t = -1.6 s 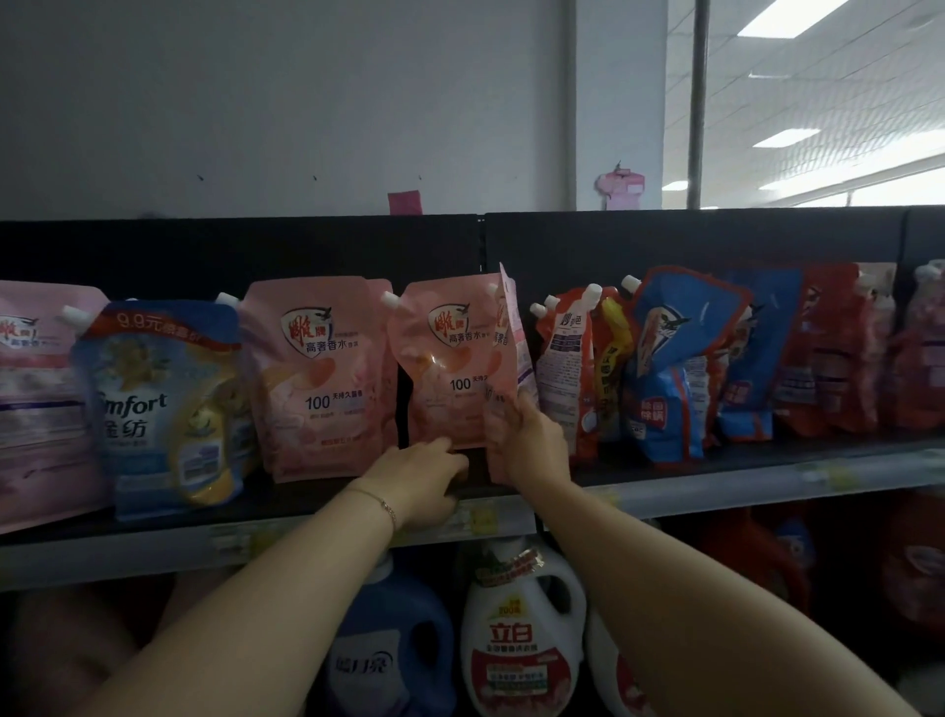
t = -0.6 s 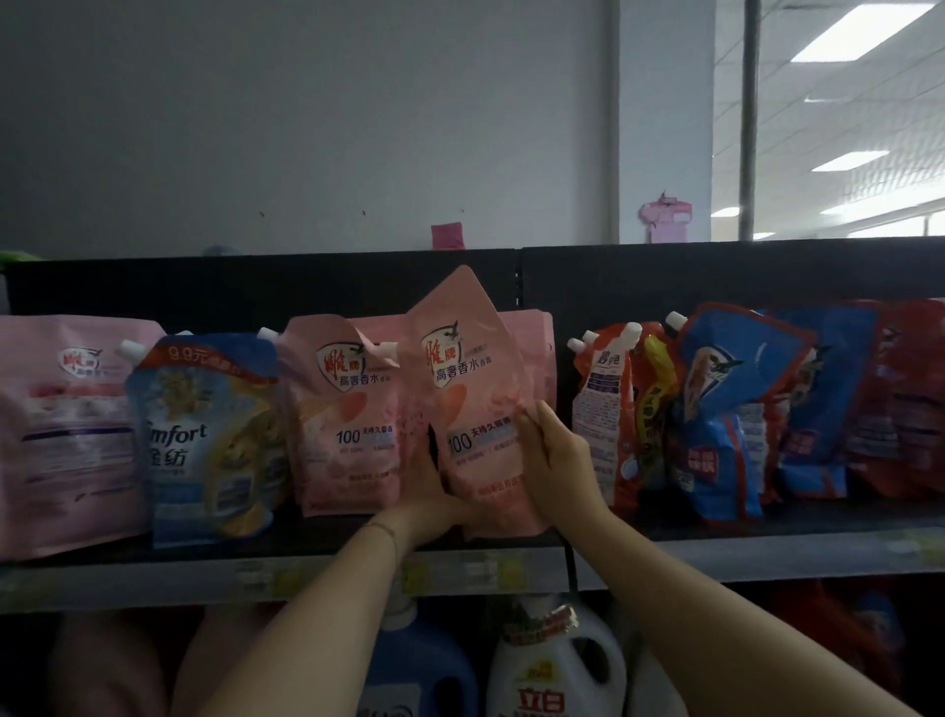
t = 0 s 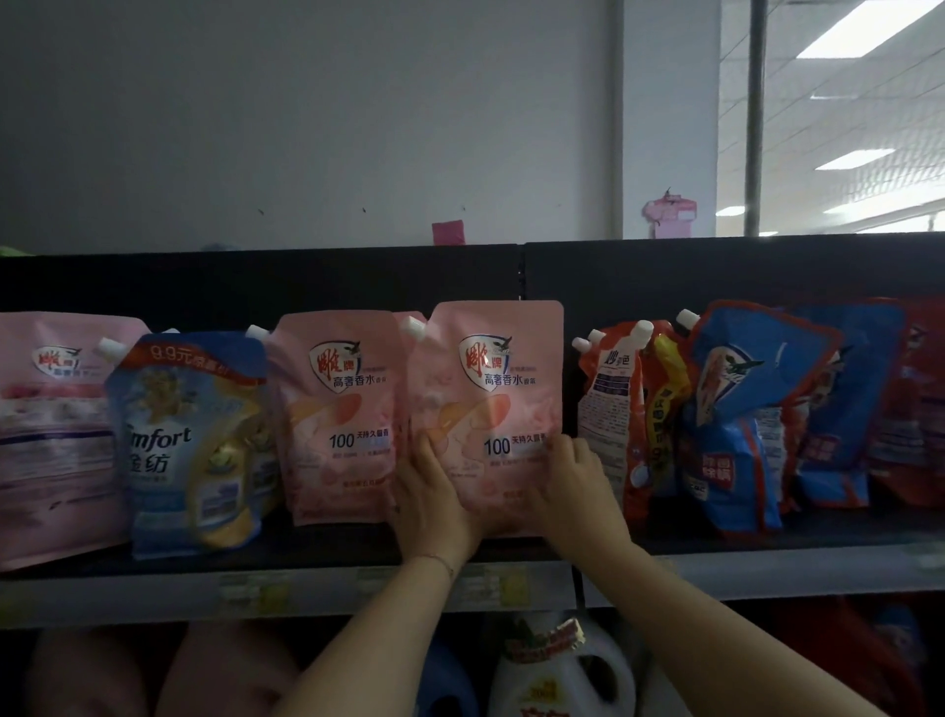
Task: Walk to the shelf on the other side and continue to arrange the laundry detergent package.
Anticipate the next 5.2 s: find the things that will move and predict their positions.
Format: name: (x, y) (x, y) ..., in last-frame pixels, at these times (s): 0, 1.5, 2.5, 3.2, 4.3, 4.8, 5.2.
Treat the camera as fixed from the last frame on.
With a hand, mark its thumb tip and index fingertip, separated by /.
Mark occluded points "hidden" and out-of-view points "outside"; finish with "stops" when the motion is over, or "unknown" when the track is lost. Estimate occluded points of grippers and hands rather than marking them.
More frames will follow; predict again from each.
pink detergent pouch: (490, 417) (503, 401) (500, 412) stops
pink detergent pouch: (59, 436) (59, 436) (15, 433) outside outside (73, 355) (253, 354)
left hand: (518, 507)/(417, 431) (470, 495)/(478, 491) (65, 478)/(34, 458) outside outside outside/(64, 390) (138, 399)/(165, 412)
right hand: (535, 479)/(542, 443) (481, 487)/(503, 487) (119, 504)/(143, 507) outside/(9, 506) outside/(7, 418) (38, 457)/(83, 394) (229, 432)/(263, 405)

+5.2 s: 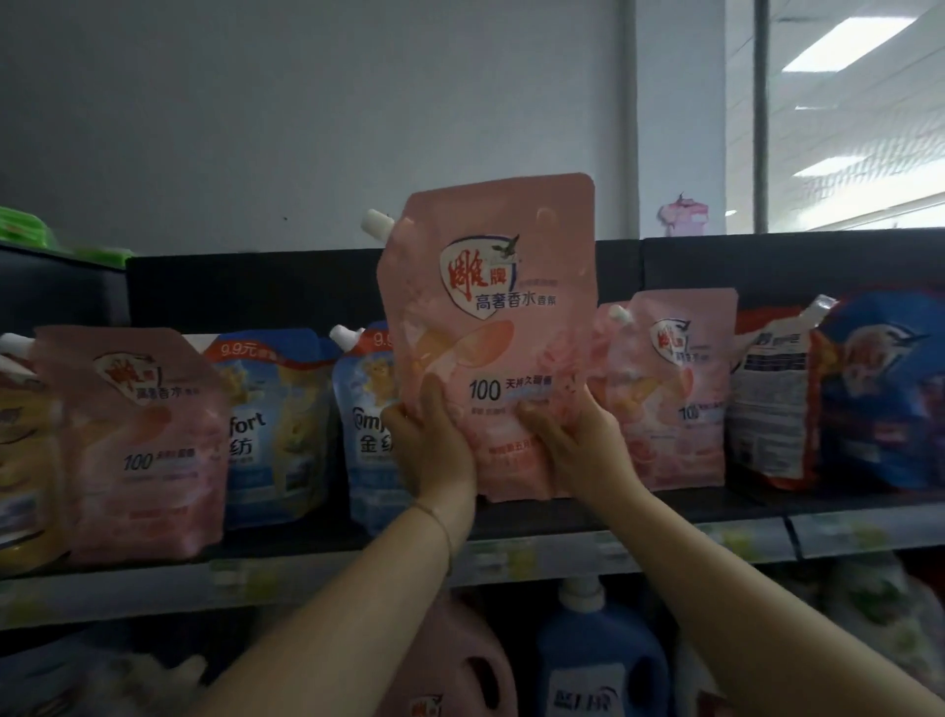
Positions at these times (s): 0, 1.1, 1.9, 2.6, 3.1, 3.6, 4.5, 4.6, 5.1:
pink detergent pouch: (495, 337) (519, 402) (541, 408) stops
pink detergent pouch: (136, 444) (136, 444) (136, 444) (143, 436) (134, 425) (129, 371) (480, 347) (517, 355) (685, 343)
left hand: (426, 377)/(427, 392) (509, 442)/(483, 418) (239, 485)/(219, 462) (116, 491)/(68, 489) (114, 447)/(103, 479) (171, 451)/(150, 444) (456, 403)/(409, 397) (502, 407)/(457, 401) (682, 401)/(620, 398)
right hand: (518, 404)/(532, 381) (548, 451)/(553, 428) (273, 499)/(279, 489) (172, 491)/(212, 475) (180, 484)/(198, 477) (182, 426)/(213, 427) (517, 401)/(507, 411) (561, 403)/(548, 413) (748, 393)/(713, 401)

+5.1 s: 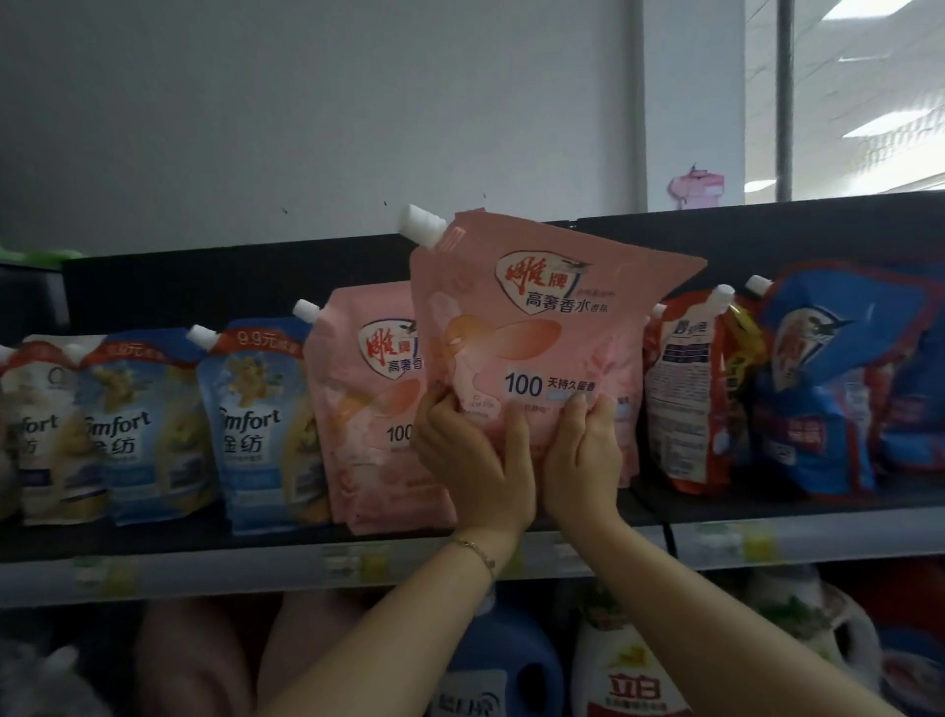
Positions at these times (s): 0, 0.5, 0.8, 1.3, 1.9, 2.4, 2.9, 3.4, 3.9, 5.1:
pink detergent pouch: (376, 411) (376, 411) (376, 411) (376, 411) (376, 411) (376, 411) (376, 411) (385, 401) (395, 399) (432, 389)
pink detergent pouch: (534, 337) (578, 394) (578, 401) (576, 390) (564, 384) (562, 385) (574, 390) (583, 391) stops
left hand: (514, 402)/(466, 397) (579, 440)/(524, 430) (587, 436)/(562, 366) (604, 452)/(562, 366) (586, 461)/(550, 369) (581, 454)/(545, 366) (527, 466)/(536, 423) (383, 494)/(393, 425) (407, 493)/(397, 408) (433, 465)/(433, 395)
right hand: (579, 393)/(570, 400) (622, 425)/(658, 405) (582, 435)/(577, 380) (567, 475)/(570, 382) (553, 476)/(558, 381) (550, 474)/(554, 376) (569, 462)/(568, 418) (431, 493)/(419, 436) (397, 504)/(398, 417) (437, 477)/(419, 401)

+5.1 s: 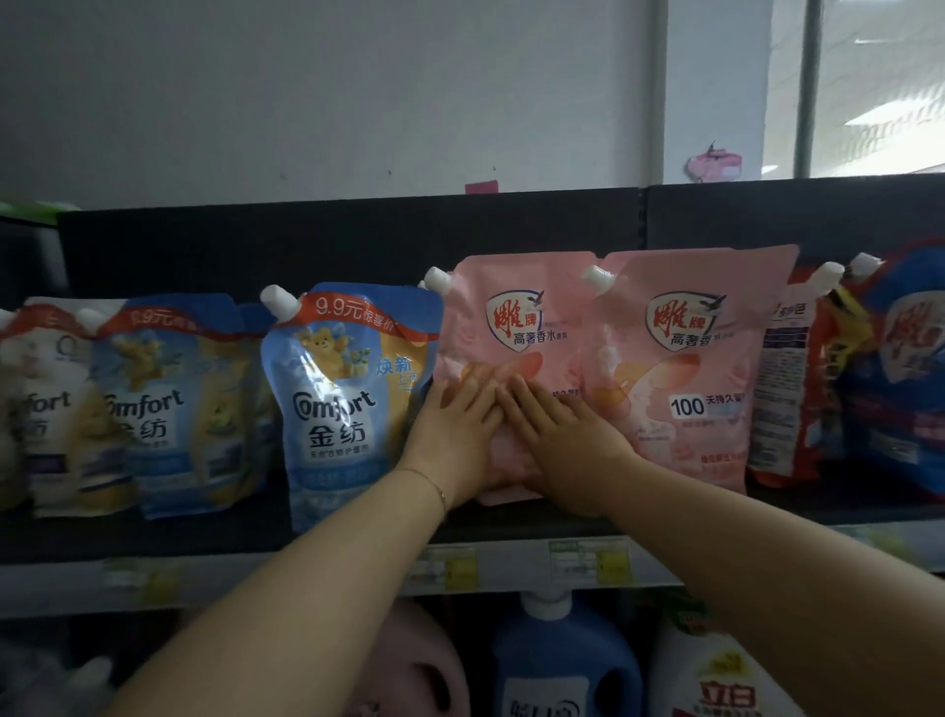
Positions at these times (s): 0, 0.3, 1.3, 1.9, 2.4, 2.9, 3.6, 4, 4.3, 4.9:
blue Comfort softener pouch: (350, 399) (355, 394) (375, 386) (370, 392) (368, 394) (383, 393) (394, 394) stops
blue Comfort softener pouch: hidden hidden (290, 369) (290, 369) (290, 369) (290, 369) (316, 366) (324, 362) (330, 359) (341, 353)
left hand: (515, 455)/(511, 376) (421, 475)/(423, 410) (395, 472)/(381, 368) (382, 482)/(372, 376) (325, 468)/(316, 438) (324, 446)/(322, 434) (325, 397)/(324, 394) unknown
right hand: (518, 468)/(500, 383) (471, 477)/(437, 388) (371, 465)/(380, 371) (357, 474)/(362, 371) (335, 450)/(333, 399) (326, 445)/(325, 421) (327, 419)/(354, 407) (334, 419)/(358, 402) (331, 420)/(362, 408) (326, 422)/(354, 410)

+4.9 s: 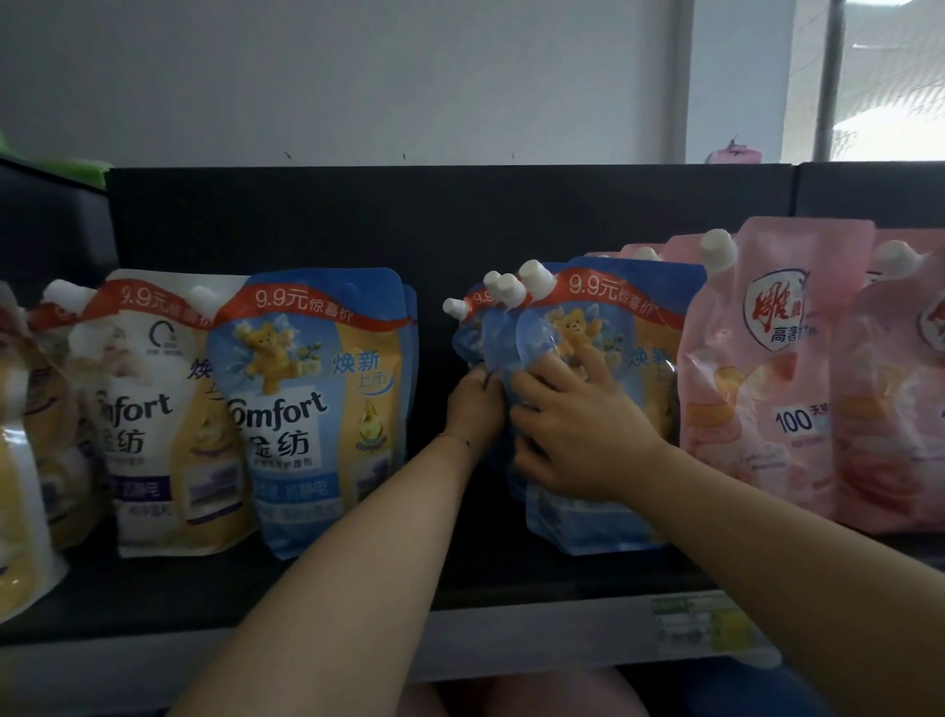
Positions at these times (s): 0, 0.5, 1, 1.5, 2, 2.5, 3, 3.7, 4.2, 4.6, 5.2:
blue Comfort softener pouch: (605, 402) (600, 407) (607, 407) (605, 413) (559, 408) stops
blue Comfort softener pouch: (310, 407) (310, 407) (310, 407) (310, 407) (310, 407) (310, 407) (322, 397) (336, 401) (328, 402) stops
blue Comfort softener pouch: (472, 347) (474, 358) (472, 362) (455, 368) (455, 368) (455, 368) (455, 368) hidden hidden hidden hidden
left hand: (503, 371)/(508, 379) (462, 362)/(476, 384) (506, 392)/(506, 418) (492, 401)/(500, 421) (460, 441)/(463, 452) (440, 488)/(439, 447) (322, 487)/(266, 399) (322, 501)/(292, 386) (345, 467)/(345, 391) (529, 523)/(528, 426) (759, 522)/(752, 478)
right hand: (514, 433)/(532, 417) (509, 435)/(531, 423) (512, 435)/(533, 422) (510, 442)/(527, 423) (451, 447)/(485, 439) (396, 475)/(411, 466) (311, 510)/(299, 398) (309, 505)/(318, 411) (342, 447)/(356, 390) (590, 543)/(591, 471) outside/(910, 477)

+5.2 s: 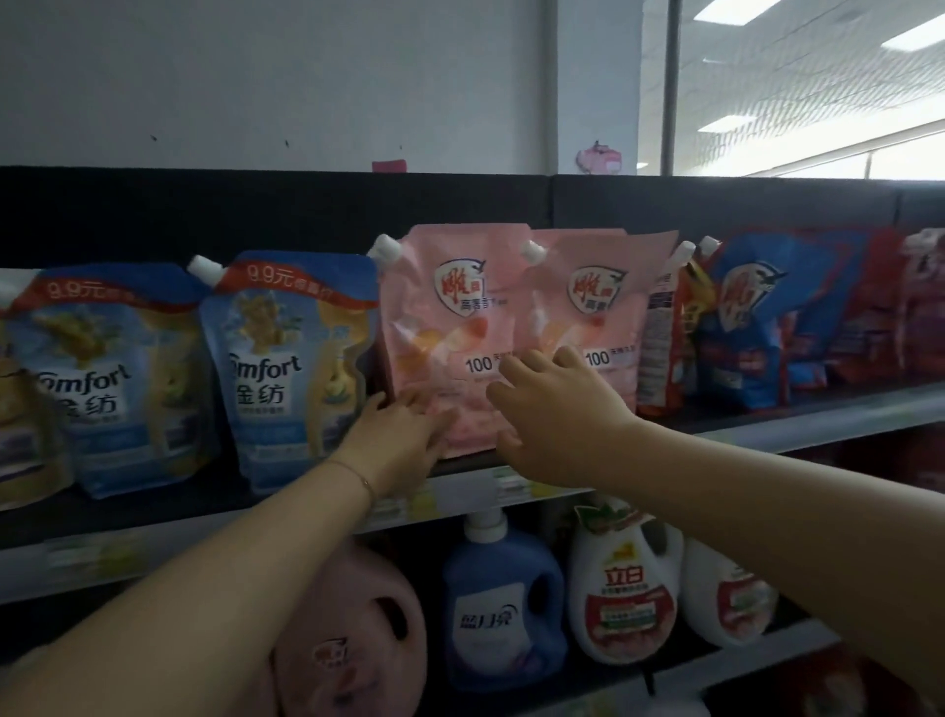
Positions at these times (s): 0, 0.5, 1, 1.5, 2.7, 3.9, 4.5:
red OMO detergent pouch: (661, 340) (661, 340) (661, 340) (661, 340) (634, 340) stops
red and yellow OMO pouch: hidden (694, 311) (694, 311) (694, 311) (694, 311) (668, 321) (659, 317)
left hand: (447, 434)/(459, 408) (565, 412)/(558, 393) (663, 436)/(661, 388) (740, 425)/(740, 374) (726, 377)/(718, 370) (702, 377)/(640, 365) (684, 380)/(638, 365)
right hand: (489, 428)/(491, 389) (590, 426)/(583, 388) (697, 438)/(693, 402) (756, 422)/(755, 388) (714, 365)/(706, 362) (716, 373)/(704, 357) (661, 363)/(666, 338)

